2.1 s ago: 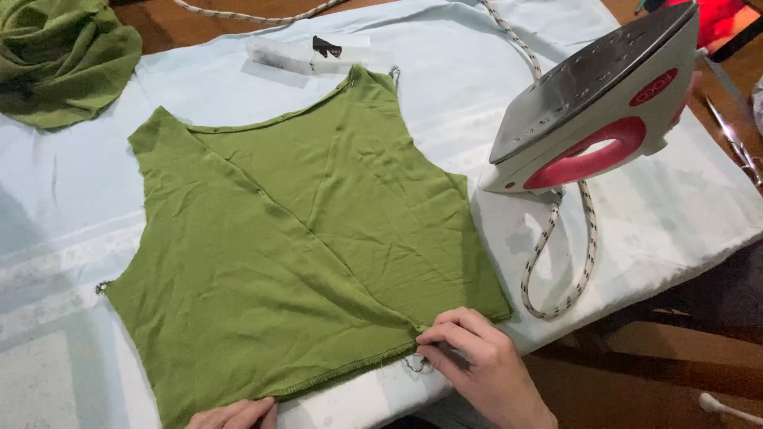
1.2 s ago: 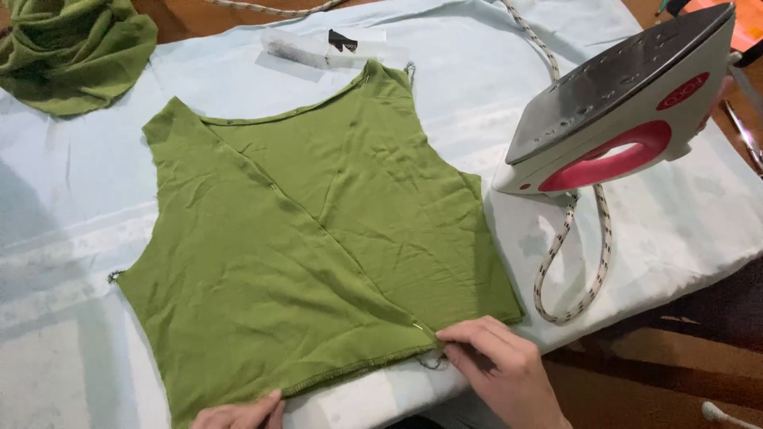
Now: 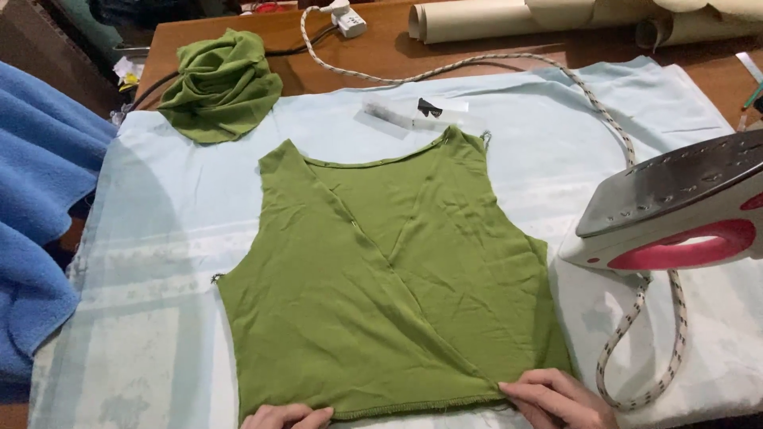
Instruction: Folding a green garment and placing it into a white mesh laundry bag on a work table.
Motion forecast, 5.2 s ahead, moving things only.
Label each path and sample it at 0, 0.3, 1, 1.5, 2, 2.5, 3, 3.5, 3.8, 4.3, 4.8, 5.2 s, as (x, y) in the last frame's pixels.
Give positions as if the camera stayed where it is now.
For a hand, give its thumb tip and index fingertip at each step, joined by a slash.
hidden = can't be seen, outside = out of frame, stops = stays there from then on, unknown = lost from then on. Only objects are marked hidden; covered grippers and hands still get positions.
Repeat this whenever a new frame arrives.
green sleeveless wrap top: (387, 280) (387, 281) (389, 282) (390, 281) (392, 281) (390, 279) (393, 284) (405, 274) (468, 237) (492, 290) (477, 285) (469, 267)
left hand: (326, 419)/(318, 412) (313, 423)/(330, 408) (312, 423)/(330, 407) (318, 424)/(332, 409) (325, 416)/(328, 410) (276, 414)/(260, 385) (269, 390)/(249, 413) (257, 333)/(263, 292) (561, 333)/(541, 324) (444, 243)/(443, 217) (495, 144)/(491, 153) (463, 120)/(453, 124)
right hand: (521, 398)/(496, 389) (519, 393)/(500, 389) (522, 392)/(503, 392) (516, 390)/(503, 388) (520, 398)/(509, 387) (569, 379)/(560, 363) (560, 363)/(569, 348) (490, 390)/(488, 391) (523, 400)/(524, 400) (542, 427)/(543, 418) (480, 416)/(482, 401) (475, 395)/(477, 387)

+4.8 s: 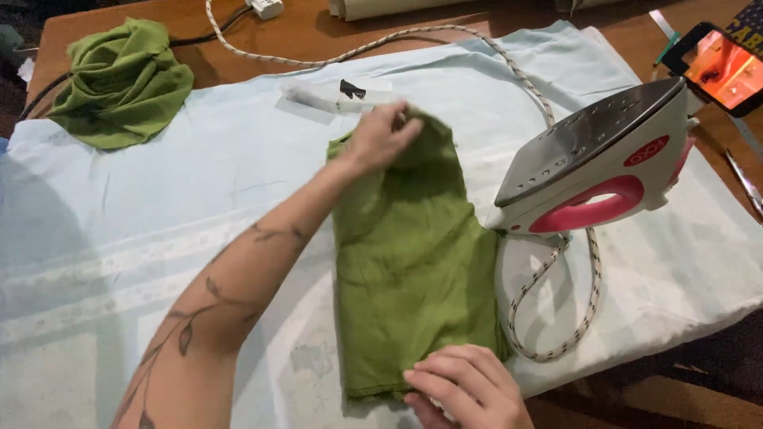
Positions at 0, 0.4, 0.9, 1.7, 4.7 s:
green sleeveless wrap top: (411, 262) (407, 245) (405, 250) (395, 234) (357, 358)
left hand: (419, 120)/(417, 129) (390, 97)/(382, 103) (384, 143)/(381, 116) (363, 315)/(381, 306) outside
right hand: (405, 389)/(408, 374) (403, 370)/(405, 361) (381, 398)/(379, 335) (445, 315)/(410, 315) outside

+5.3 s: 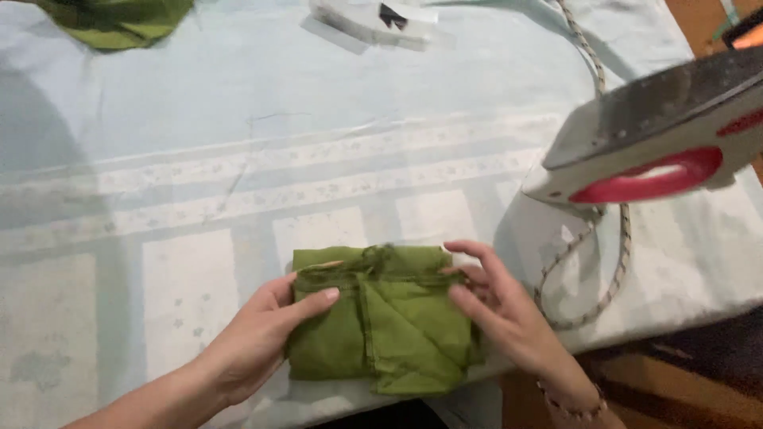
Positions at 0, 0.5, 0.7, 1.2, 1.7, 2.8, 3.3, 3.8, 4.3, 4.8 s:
green sleeveless wrap top: (379, 319) (376, 322) (376, 314) (370, 320) (372, 319) (373, 311) (373, 317) (364, 309) (382, 340) (378, 341)
left hand: (334, 292)/(351, 279) (327, 302)/(350, 262) (321, 288)/(331, 247) (321, 300)/(276, 309) (321, 294)/(313, 297) (378, 335)/(358, 273) (354, 340)/(348, 310) (319, 368)/(348, 273) (312, 370)/(308, 333) outside
right hand: (452, 292)/(442, 250) (423, 388)/(413, 372) (453, 302)/(475, 262) (337, 388)/(347, 296) (359, 387)/(362, 303) (388, 321)/(393, 286) (395, 321)/(377, 297) (409, 322)/(386, 276) (438, 371)/(435, 342) (396, 407)/(369, 335)

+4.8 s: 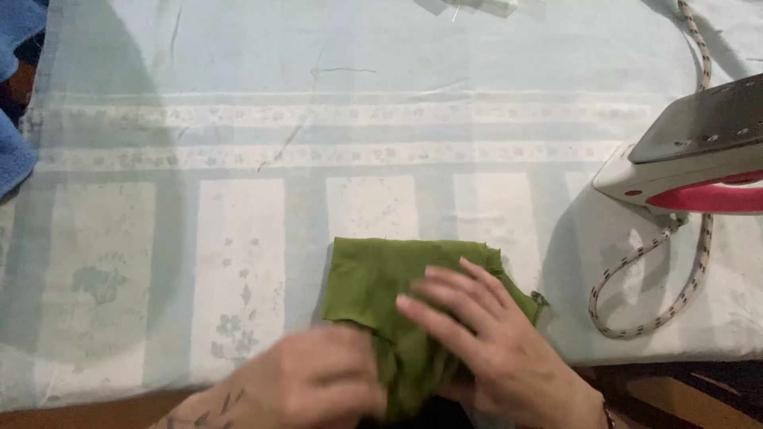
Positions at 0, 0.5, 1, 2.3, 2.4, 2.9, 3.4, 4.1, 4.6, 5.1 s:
green sleeveless wrap top: (411, 310) (421, 322) (412, 317) (399, 311) (400, 313) (400, 310) (393, 308) (398, 312) (400, 310) (417, 299)
left hand: (389, 419)/(382, 404) outside (329, 381)/(326, 384) (383, 266)/(386, 240) (380, 263)/(383, 241) (365, 263)/(373, 242) (366, 246)/(366, 248) (362, 275)/(364, 269) (363, 242)/(361, 248) (424, 356)/(427, 281)
right hand: (417, 378)/(404, 302) (423, 422)/(430, 426) (469, 364)/(464, 340) (428, 305)/(430, 265) (431, 312)/(434, 271) (444, 306)/(450, 271) (439, 317)/(447, 284) (448, 317)/(457, 284) (449, 311)/(455, 275) (415, 340)/(429, 266)

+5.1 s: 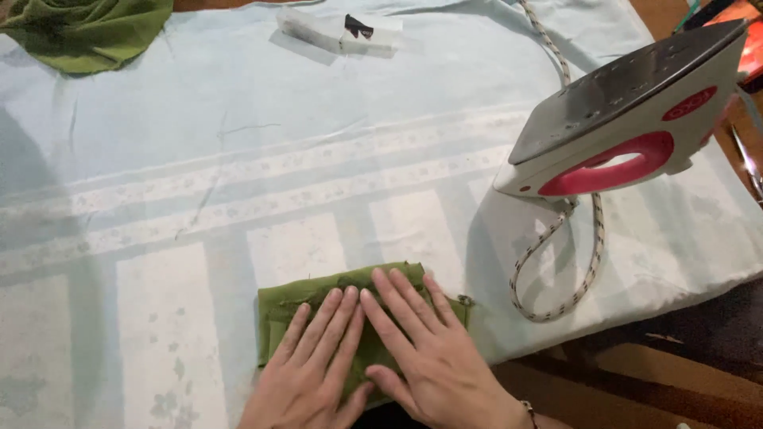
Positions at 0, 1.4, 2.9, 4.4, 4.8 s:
green sleeveless wrap top: (358, 328) (373, 295) (322, 221) (474, 353) (409, 251)
left hand: (379, 382)/(363, 307) (341, 309)/(324, 295) (307, 230)/(271, 217) (492, 375)/(446, 374) (422, 275)/(389, 265)
right hand: (362, 368)/(361, 293) (435, 297)/(439, 291) (389, 225)/(386, 220) (503, 354)/(439, 311) (425, 258)/(401, 221)

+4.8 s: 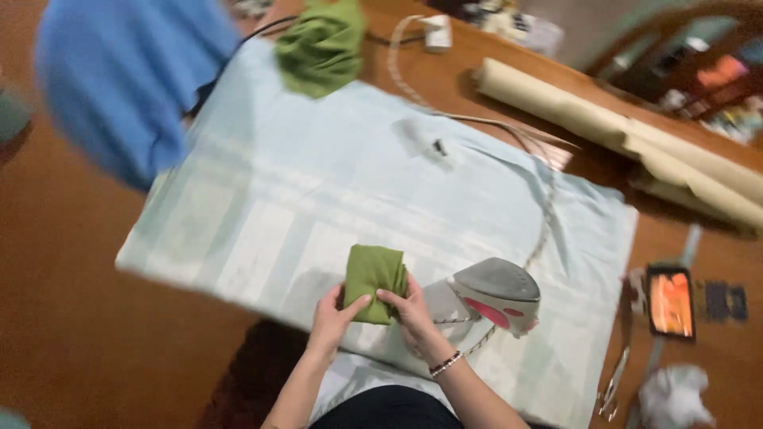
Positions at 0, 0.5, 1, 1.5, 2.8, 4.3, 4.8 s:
green sleeveless wrap top: (374, 282) (415, 261) (436, 292) (405, 291) (171, 203) stops
white bag: (674, 399) (674, 399) (674, 399) (712, 405) (255, 255) (316, 203) (309, 200)
left hand: (369, 297)/(363, 282) (356, 273)/(361, 267) (373, 283)/(373, 275) (366, 291)/(366, 282) (266, 227)/(292, 222) (189, 196)/(203, 170) (287, 231)/(275, 196)
right hand: (377, 291)/(385, 265) (375, 276)/(387, 254) (611, 401)/(618, 397) outside (284, 244)/(292, 224) (413, 239)/(407, 233) (289, 237)/(317, 198)

